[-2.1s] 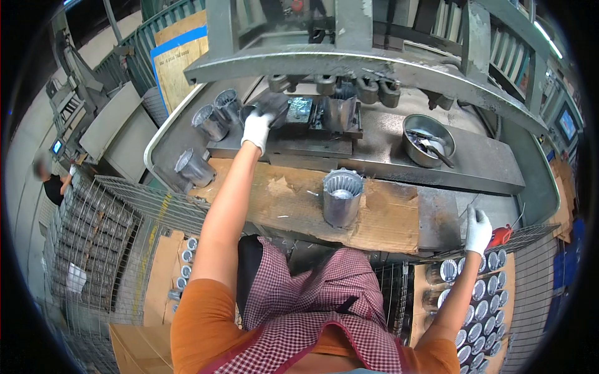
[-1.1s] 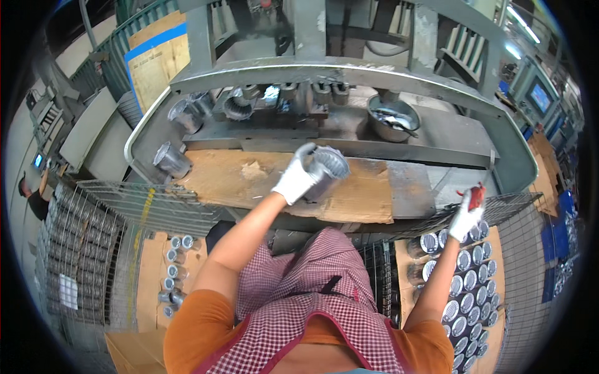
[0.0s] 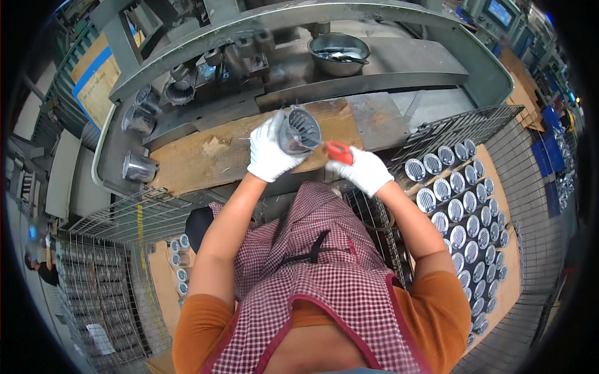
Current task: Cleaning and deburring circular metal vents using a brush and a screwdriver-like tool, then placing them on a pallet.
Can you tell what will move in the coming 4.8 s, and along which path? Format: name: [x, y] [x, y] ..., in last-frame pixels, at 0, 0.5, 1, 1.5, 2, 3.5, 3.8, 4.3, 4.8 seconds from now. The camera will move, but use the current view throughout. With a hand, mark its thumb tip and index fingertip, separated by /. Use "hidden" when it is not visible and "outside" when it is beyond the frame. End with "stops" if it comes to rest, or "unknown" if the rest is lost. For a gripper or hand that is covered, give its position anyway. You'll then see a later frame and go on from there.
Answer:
finned cylindrical metal vent: [299, 132] [295, 138] [293, 129] [261, 139] [267, 138] [267, 138] [265, 139] [270, 145] [296, 146]
red air gun with thin metal nozzle: [339, 152] [336, 168] [350, 153] [456, 120] [451, 124] stops
black-handled brush: [346, 59] [346, 59] [346, 59] [346, 59] [350, 58] [323, 12] [348, 55] [354, 62] [354, 62]
left hand: [306, 149]/[284, 116] [303, 157]/[276, 122] [305, 150]/[272, 113] [254, 148]/[250, 136] [242, 137]/[240, 137] [247, 132]/[233, 114] [272, 155]/[255, 141] [264, 163]/[249, 150] [295, 180]/[278, 134]
right hand: [331, 165]/[347, 158] [326, 181]/[344, 170] [339, 164]/[354, 156] [448, 118]/[468, 119] [356, 63]/[366, 59] [330, 14]/[341, 15] [360, 54]/[370, 55] [364, 74]/[387, 61] [333, 129]/[297, 135]

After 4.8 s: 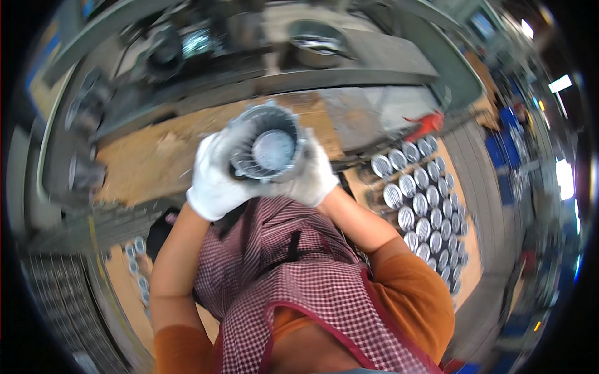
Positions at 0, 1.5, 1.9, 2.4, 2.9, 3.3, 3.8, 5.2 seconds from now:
finned cylindrical metal vent: [269, 145] [435, 334] [430, 336] stops
finned cylindrical metal vent: [86, 174] [86, 174] [86, 174] [86, 174] [92, 177] [141, 154] [152, 142] [152, 142]
left hand: [273, 188]/[252, 134] [272, 114]/[276, 90] [247, 123]/[248, 100] [239, 159]/[232, 152] [82, 156]/[75, 158] [143, 125]/[137, 131] [250, 139]/[237, 131] [248, 111]/[237, 103]
right hand: [310, 125]/[267, 131] [433, 330]/[440, 337] [445, 305]/[450, 315] [414, 146]/[432, 131] [378, 97]/[383, 104] [386, 93]/[394, 93] [385, 84]/[393, 85] [385, 82]/[394, 83]

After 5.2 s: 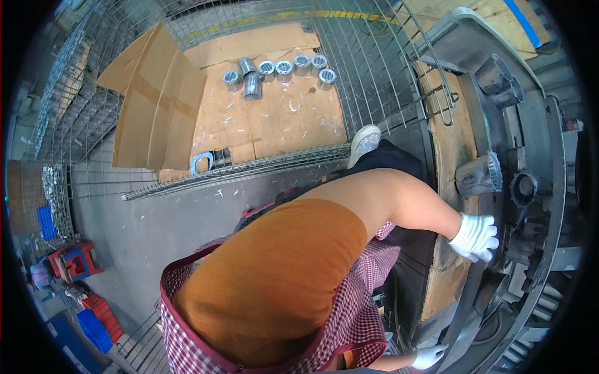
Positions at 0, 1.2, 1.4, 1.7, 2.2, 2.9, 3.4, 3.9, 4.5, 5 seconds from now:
left hand: [475, 263]/[480, 253] [459, 256]/[466, 246] [445, 254]/[451, 243] [445, 250]/[450, 238] [462, 244]/[475, 243] [446, 235]/[449, 224] [455, 237]/[461, 228] [453, 239]/[464, 232] [453, 249]/[465, 236] [443, 247]/[449, 233]
right hand: [448, 344]/[442, 349] [448, 344]/[442, 349] [443, 347]/[438, 352] [434, 347]/[432, 350] [441, 337]/[432, 339] [442, 337]/[432, 339] [442, 336]/[432, 338] [441, 337]/[431, 339] [440, 342]/[434, 344] [440, 342]/[433, 344]

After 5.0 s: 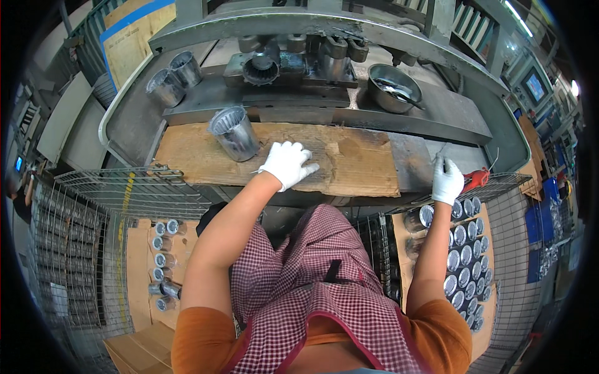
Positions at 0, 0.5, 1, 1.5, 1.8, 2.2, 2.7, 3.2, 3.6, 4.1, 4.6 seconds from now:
finned cylindrical metal vent: [332, 64] [332, 64] [332, 64] [334, 93] [316, 137] [318, 139] [318, 139] [318, 139] [318, 139] [318, 139] [331, 131]
finned cylindrical metal vent: [262, 65] [262, 65] [262, 65] [262, 65] [234, 64] [272, 55] [304, 53] [304, 60] stops
finned cylindrical metal vent: [234, 134] [234, 134] [234, 134] [234, 134] [234, 134] [234, 134] [234, 134] [233, 138] [228, 62] [224, 69] [230, 68]
left hand: [316, 168]/[307, 156] [322, 155]/[314, 138] [319, 169]/[308, 159] [291, 97]/[277, 91] [256, 65]/[247, 70] [273, 65]/[261, 65] [285, 55]/[274, 54] [229, 114]/[228, 121] [231, 63]/[230, 63] [252, 76]/[233, 78] [343, 151]/[325, 118]
right hand: [439, 155]/[442, 162] [439, 156]/[442, 160] [349, 67]/[356, 62] [329, 85]/[341, 83] [304, 146]/[315, 137] [321, 100]/[327, 96] [300, 81]/[313, 83] [328, 87]/[335, 89] [451, 155]/[453, 158] [454, 157]/[451, 161] [471, 169]/[478, 166]

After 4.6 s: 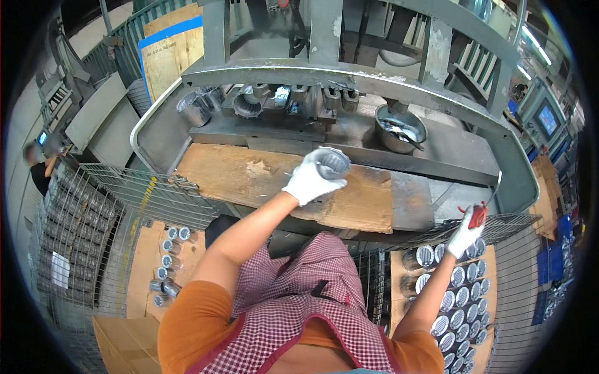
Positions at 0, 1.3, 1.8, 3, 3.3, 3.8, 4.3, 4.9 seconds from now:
finned cylindrical metal vent: [330, 166] [345, 187] [314, 174] stops
red air gun with thin metal nozzle: [477, 216] [369, 224] [460, 197] [470, 219] stops
black-handled brush: [408, 139] [408, 139] [408, 139] [413, 131] [411, 136] [314, 99] [339, 75] [405, 131]
left hand: [341, 185]/[329, 154] [350, 205]/[351, 179] [306, 167]/[295, 143] [285, 159]/[285, 154] [286, 161]/[285, 157] [289, 159]/[288, 154] [288, 157]/[288, 151] [312, 201]/[302, 183]
right hand: [471, 208]/[480, 206] [357, 233]/[368, 228] [447, 197]/[452, 199] [415, 136]/[420, 135] [416, 144]/[422, 142] [319, 111]/[324, 104] [343, 82]/[348, 81] [408, 138]/[414, 134]

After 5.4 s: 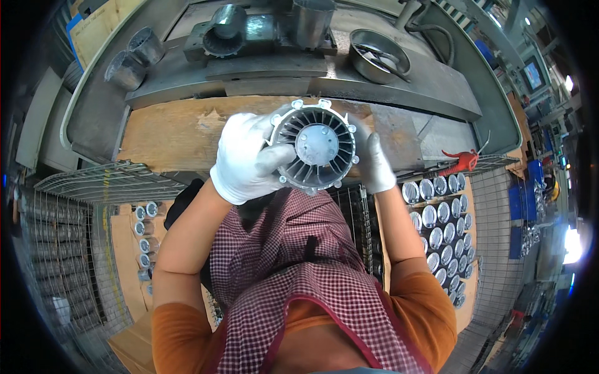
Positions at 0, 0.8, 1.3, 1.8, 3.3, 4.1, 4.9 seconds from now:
finned cylindrical metal vent: [314, 146] [461, 278] [438, 363] hidden hidden hidden hidden
finned cylindrical metal vent: [125, 71] hidden hidden hidden [131, 72] [183, 109] [183, 109]
left hand: [302, 176]/[295, 151] [253, 96]/[246, 71] [287, 108]/[289, 84] [303, 132]/[311, 109] [139, 68]/[133, 73] [274, 107]/[258, 103] [283, 123]/[273, 108]
right hand: [380, 134]/[346, 115] [462, 279]/[471, 285] [440, 357]/[445, 367] [419, 352]/[416, 359] [441, 145]/[438, 143] [445, 127]/[447, 125] [444, 132]/[447, 126]

